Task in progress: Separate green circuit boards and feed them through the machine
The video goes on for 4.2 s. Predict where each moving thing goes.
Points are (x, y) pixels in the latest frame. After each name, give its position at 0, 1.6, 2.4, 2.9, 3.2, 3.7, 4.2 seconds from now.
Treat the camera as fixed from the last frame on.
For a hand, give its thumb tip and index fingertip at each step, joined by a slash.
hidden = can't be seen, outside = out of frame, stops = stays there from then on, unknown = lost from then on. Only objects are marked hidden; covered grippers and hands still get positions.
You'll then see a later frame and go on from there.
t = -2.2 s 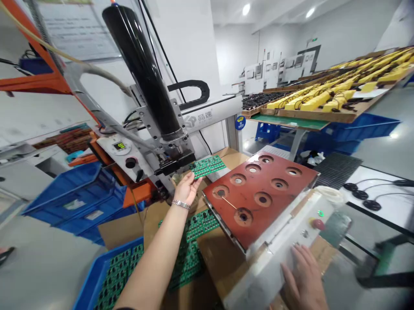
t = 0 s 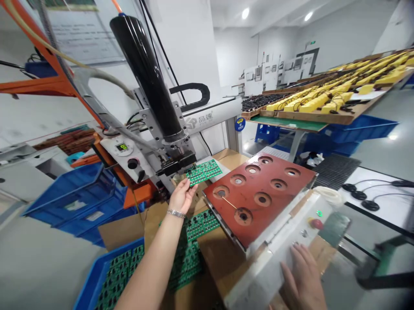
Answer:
green circuit board: (204, 171) (202, 169) (194, 176) (195, 177) (193, 177) stops
left hand: (187, 178)/(188, 177) (183, 176)/(185, 173) (176, 183)/(178, 180) (177, 184)/(178, 181) (175, 186)/(176, 183) (175, 184)/(176, 181) (176, 182)/(176, 180)

